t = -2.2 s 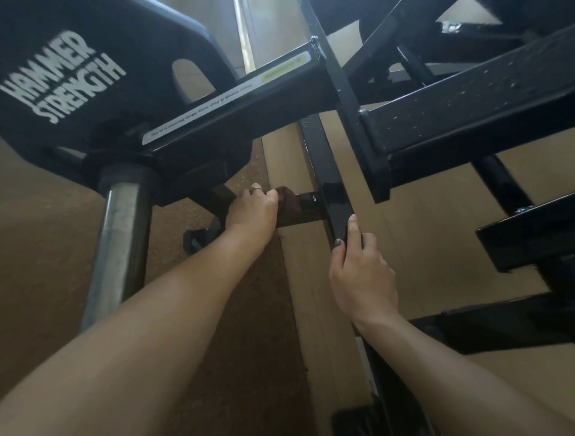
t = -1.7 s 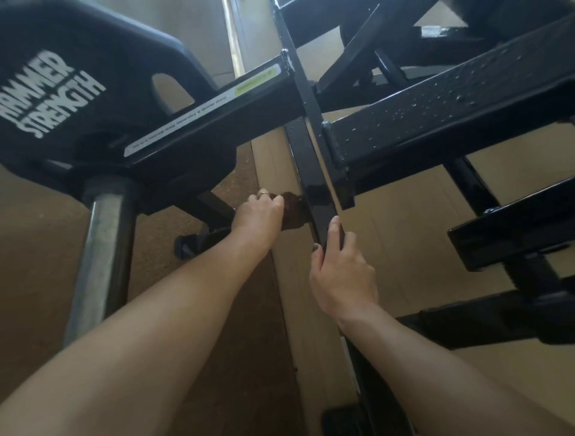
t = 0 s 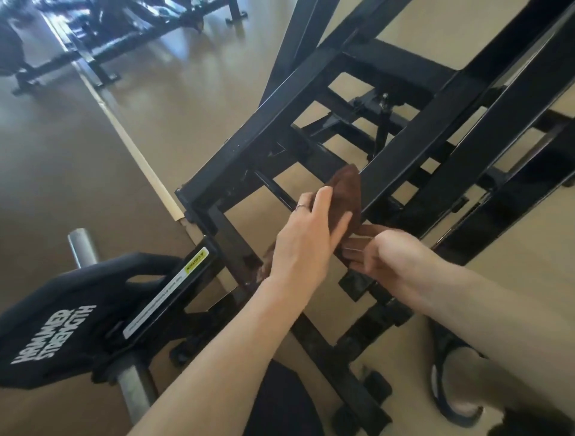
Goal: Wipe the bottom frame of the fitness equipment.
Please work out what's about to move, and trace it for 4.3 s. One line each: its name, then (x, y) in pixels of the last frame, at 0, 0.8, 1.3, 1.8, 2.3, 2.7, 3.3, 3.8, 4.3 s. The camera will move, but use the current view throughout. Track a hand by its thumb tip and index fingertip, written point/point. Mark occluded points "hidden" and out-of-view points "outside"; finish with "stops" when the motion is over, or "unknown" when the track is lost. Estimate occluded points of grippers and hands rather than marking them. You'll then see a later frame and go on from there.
brown cleaning cloth: (340, 205) (338, 224) (411, 142) (424, 138) (409, 155) (482, 80) (525, 31) (552, 25) outside
left hand: (342, 216)/(330, 190) (333, 261)/(321, 218) (415, 164)/(401, 127) (417, 166)/(408, 130) (399, 186)/(395, 148) (470, 114)/(475, 70) (522, 55)/(519, 23) (538, 53)/(553, 10) outside
right hand: (362, 273)/(346, 239) (371, 262)/(349, 234) (431, 188)/(433, 156) (455, 201)/(460, 145) (491, 170)/(516, 102) (518, 112)/(550, 63) (522, 64)/(553, 27) (512, 82)/(517, 52) (501, 87)/(494, 74)

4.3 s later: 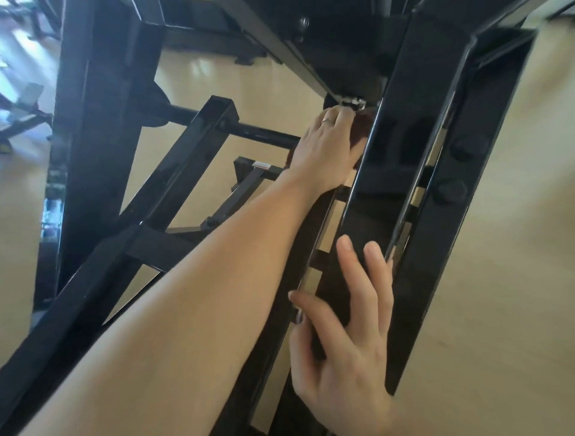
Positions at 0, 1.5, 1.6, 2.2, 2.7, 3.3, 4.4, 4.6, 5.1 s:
brown cleaning cloth: (358, 130) (218, 230) (206, 231) (184, 235) (248, 267) (207, 246) (168, 258) (147, 373) (148, 363)
left hand: (359, 149)/(352, 114) (213, 233)/(197, 220) (209, 232)/(192, 219) (179, 252)/(165, 231) (245, 289)/(238, 258) (202, 264)/(189, 245) (159, 284)/(150, 269) (192, 408)/(192, 378) (145, 371)/(135, 349)
right hand: (303, 311)/(291, 296) (309, 296)/(304, 278) (308, 297)/(304, 279) (293, 308)/(299, 246) (251, 368)/(249, 307) (187, 396)/(213, 379) (216, 367)/(240, 335) (215, 374)/(243, 337) (206, 383)/(240, 345)

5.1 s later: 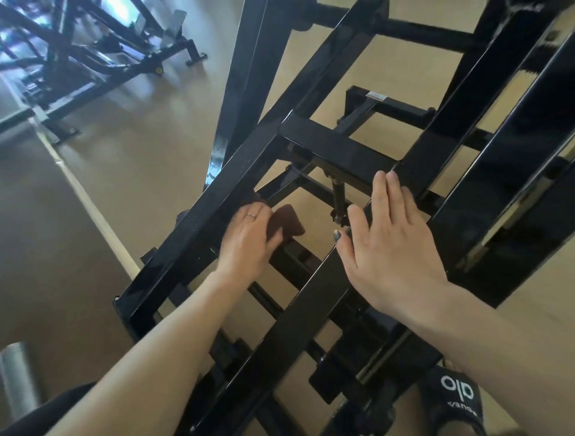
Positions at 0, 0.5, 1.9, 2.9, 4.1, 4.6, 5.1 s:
brown cleaning cloth: (280, 225) (272, 219) (257, 228) (288, 260) (210, 393) (90, 389) (134, 379)
left hand: (279, 229)/(272, 213) (271, 231)/(262, 213) (253, 220)/(231, 221) (293, 254)/(282, 246) outside/(201, 414) (98, 414)/(86, 401) (119, 403)/(112, 398)
right hand: (341, 231)/(363, 220) (339, 230)/(359, 210) (336, 231)/(355, 213) (327, 231)/(348, 209) (260, 335)/(287, 322) (257, 337)/(285, 324) (260, 335)/(282, 326)

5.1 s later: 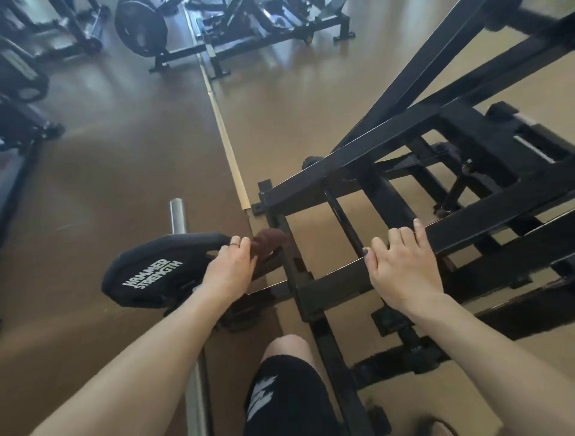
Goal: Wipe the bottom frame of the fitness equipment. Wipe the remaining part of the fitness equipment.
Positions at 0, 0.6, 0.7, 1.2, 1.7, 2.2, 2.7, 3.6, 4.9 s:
brown cleaning cloth: (265, 244) outside hidden hidden hidden outside outside outside outside
left hand: (254, 252)/(248, 249) outside unknown
right hand: (370, 249)/(381, 256) outside unknown

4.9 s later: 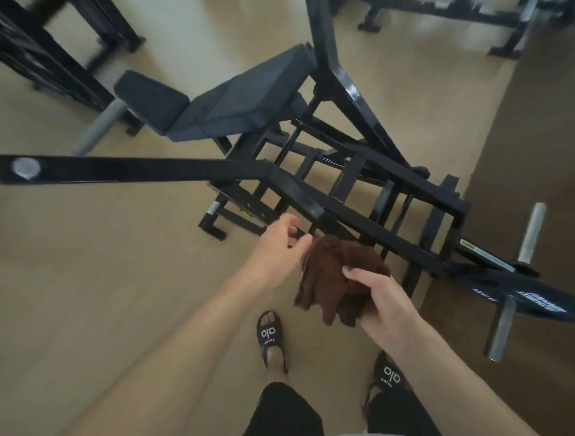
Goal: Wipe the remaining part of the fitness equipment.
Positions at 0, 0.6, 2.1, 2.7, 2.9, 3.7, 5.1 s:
brown cleaning cloth: (337, 277) (23, 151) (168, 157) (233, 159) (261, 160) (282, 175) (344, 230)
left hand: (310, 233)/(301, 218) outside/(10, 121) outside/(39, 144) (199, 148)/(189, 153) (240, 179)/(233, 158) (240, 173)/(234, 160) (288, 208)/(314, 181)
right hand: (342, 268)/(354, 250) (20, 175)/(15, 149) (160, 150)/(174, 147) (226, 152)/(233, 152) (257, 153)/(264, 154) (279, 165)/(285, 167) (344, 222)/(352, 232)

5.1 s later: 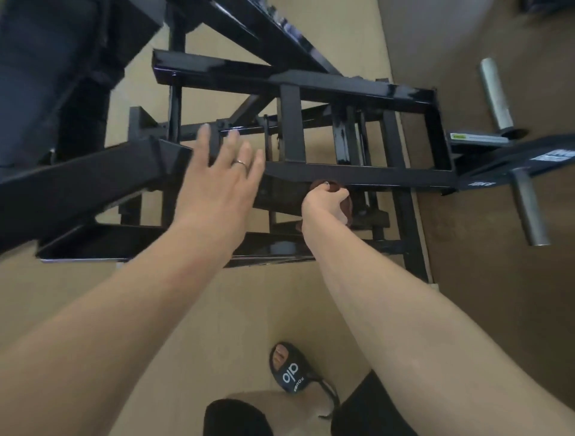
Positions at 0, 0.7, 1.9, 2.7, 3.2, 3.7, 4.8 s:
brown cleaning cloth: (334, 198) (381, 221) (363, 216) (387, 227) (342, 173) (399, 170) (352, 172)
left hand: (246, 214)/(265, 140) (337, 216)/(308, 186) (343, 205)/(305, 189) (341, 203)/(307, 193) (340, 196)/(311, 193) (352, 193)/(327, 192) (345, 193)/(323, 199)
right hand: (330, 186)/(345, 194) (389, 213)/(391, 210) (364, 217)/(368, 202) (400, 208)/(396, 203) (340, 184)/(337, 167) (396, 165)/(392, 161) (355, 176)/(348, 163)

